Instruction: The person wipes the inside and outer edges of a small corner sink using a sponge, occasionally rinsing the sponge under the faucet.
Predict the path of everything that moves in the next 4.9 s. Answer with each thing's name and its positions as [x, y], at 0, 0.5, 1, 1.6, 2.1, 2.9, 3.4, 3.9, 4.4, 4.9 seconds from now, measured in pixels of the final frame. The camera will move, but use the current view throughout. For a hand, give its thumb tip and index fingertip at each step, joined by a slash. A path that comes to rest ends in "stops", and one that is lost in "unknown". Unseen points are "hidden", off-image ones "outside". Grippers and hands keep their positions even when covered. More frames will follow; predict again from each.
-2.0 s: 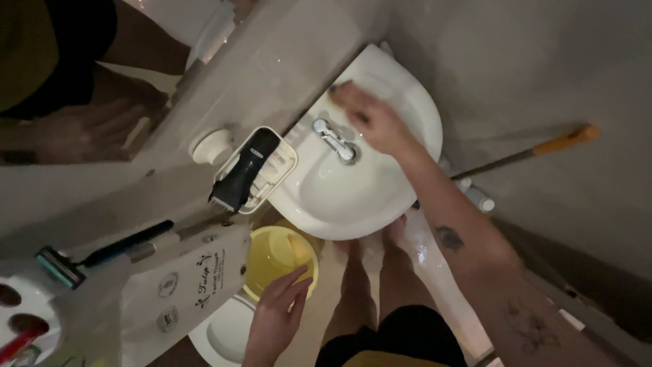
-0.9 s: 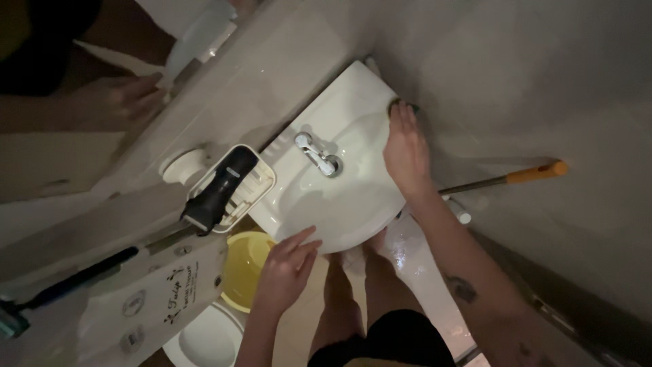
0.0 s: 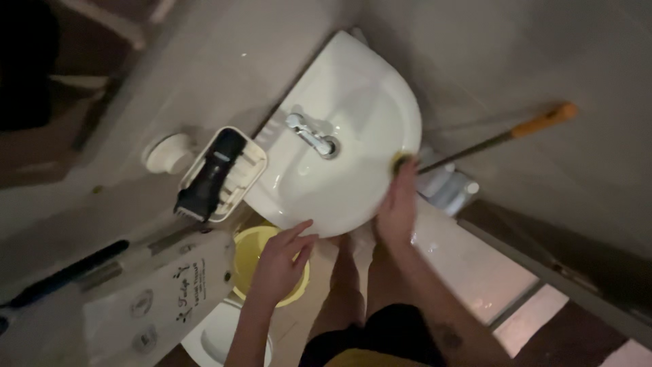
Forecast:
yellow and green sponge: [402, 163] [397, 84] [383, 192] [365, 177] [340, 142] [344, 137] [340, 146] [328, 154] [329, 159] [331, 166]
left hand: [309, 249]/[316, 240] [310, 257]/[315, 248] [306, 258]/[310, 250] [312, 241]/[303, 222] [308, 245]/[300, 220] [302, 196]/[295, 175] [304, 153]/[304, 137] [309, 146]/[310, 129] [312, 141]/[309, 128] [312, 137]/[309, 131]
right hand: [394, 183]/[404, 165] [403, 108]/[399, 82] [376, 214]/[375, 192] [365, 194]/[364, 174] [352, 160]/[351, 143] [363, 152]/[349, 140] [358, 133]/[351, 129] [349, 126]/[313, 132] [333, 131]/[314, 131] [331, 131]/[317, 137]

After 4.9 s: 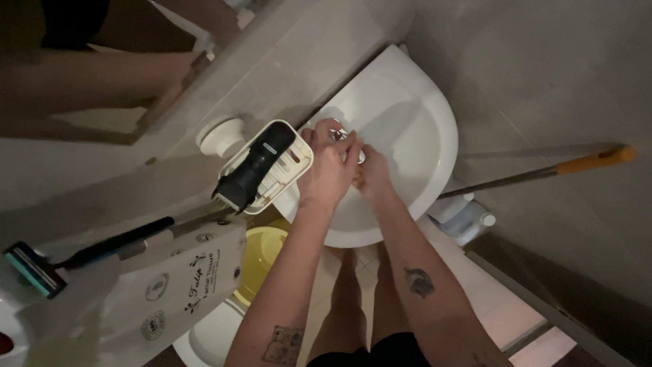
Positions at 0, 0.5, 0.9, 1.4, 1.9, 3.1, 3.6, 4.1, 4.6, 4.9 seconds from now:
yellow and green sponge: [359, 175] [414, 180] [374, 199] [420, 151] [349, 221] hidden [290, 203] [378, 200] [408, 129] [410, 179]
left hand: [358, 144]/[355, 138] [351, 180]/[337, 158] [339, 221]/[337, 204] [336, 221]/[341, 207] [343, 223]/[346, 206] [305, 181]/[296, 167] [322, 213]/[305, 189] [405, 202]/[391, 183] [432, 130]/[405, 117] [422, 200]/[416, 175]
right hand: [365, 140]/[350, 144] [418, 174]/[412, 161] [368, 222]/[366, 205] [427, 163]/[419, 148] [333, 246]/[343, 221] [420, 263]/[423, 247] [427, 261]/[429, 243] [447, 263]/[448, 245] [475, 265]/[475, 247] [480, 263]/[479, 242]

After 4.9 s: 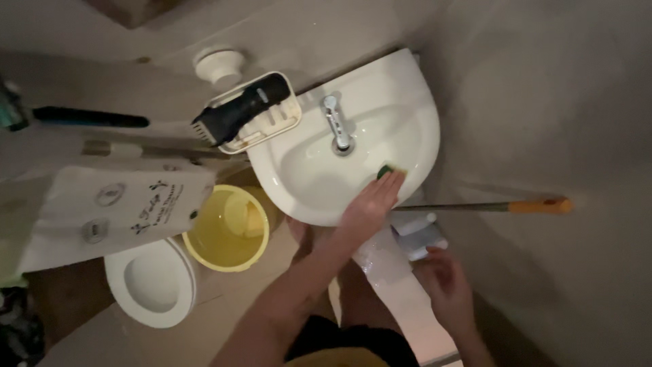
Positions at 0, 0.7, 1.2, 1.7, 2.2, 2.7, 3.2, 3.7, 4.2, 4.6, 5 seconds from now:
yellow and green sponge: [390, 175] [338, 202] [418, 168] [409, 67] [365, 93] [358, 167] [326, 99] [330, 100] [361, 180] [349, 110] [345, 142]
left hand: [393, 199]/[397, 172] [311, 236]/[346, 217] [415, 199]/[434, 177] [410, 100]/[423, 72] [376, 118]/[374, 88] [354, 183]/[348, 155] [326, 135]/[333, 101] [330, 138]/[340, 109] [342, 178]/[348, 162] [338, 138]/[327, 113] [325, 140]/[327, 114]
right hand: [424, 271]/[429, 253] [419, 271]/[421, 256] [426, 283]/[430, 270] [414, 243]/[420, 226] [410, 159]/[418, 142] [402, 172]/[409, 159] [391, 176]/[397, 160] [396, 188]/[401, 172] [376, 172]/[373, 159] [345, 114]/[348, 100] [359, 151]/[345, 143]

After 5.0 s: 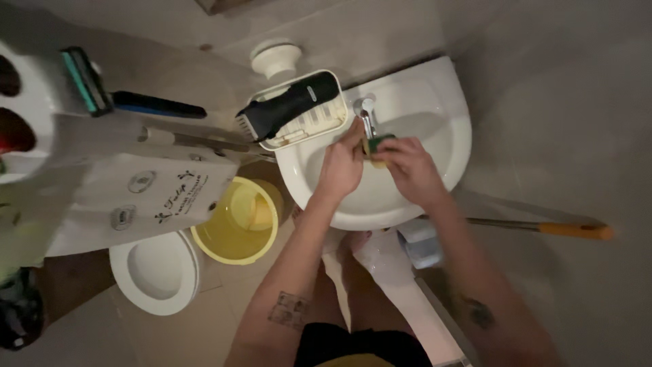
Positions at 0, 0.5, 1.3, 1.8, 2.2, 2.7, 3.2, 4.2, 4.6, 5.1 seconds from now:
yellow and green sponge: [379, 149] [386, 146] [376, 127] [349, 150] [376, 114] [347, 122] [377, 217] [461, 189] [426, 225] [446, 80]
left hand: [357, 145]/[362, 119] [336, 151]/[336, 129] [325, 167]/[315, 133] [325, 163]/[315, 132] [325, 165]/[310, 130] [307, 167]/[294, 131] [301, 158]/[291, 137] [324, 155]/[318, 134] stops
right hand: [392, 160]/[380, 150] [397, 161]/[383, 153] [323, 145]/[319, 129] [331, 163]/[333, 136] [327, 142]/[324, 121] [317, 150]/[308, 128] [362, 244]/[361, 245] [446, 215]/[442, 196] [424, 237]/[433, 216] [421, 113]/[421, 99]

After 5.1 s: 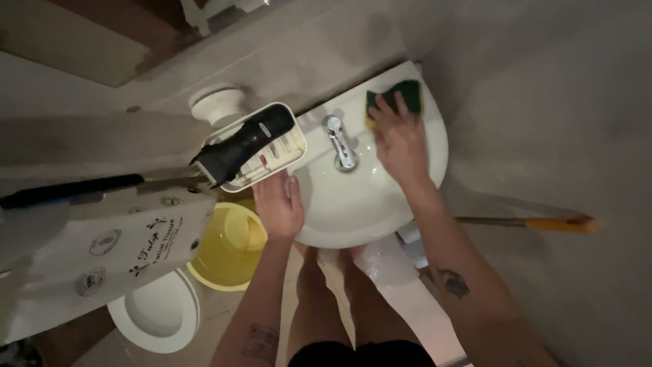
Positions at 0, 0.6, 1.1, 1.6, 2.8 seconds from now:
yellow and green sponge: [393, 103] [373, 101] [368, 100] [379, 97] [379, 97]
left hand: [293, 180]/[281, 163] [294, 178]/[283, 164] [295, 177]/[280, 159] [295, 176]/[286, 164] [325, 312]/[323, 292]
right hand: [385, 124]/[382, 110] [368, 128]/[388, 87] [362, 128]/[360, 94] [394, 177]/[411, 149] [393, 297]/[388, 276]

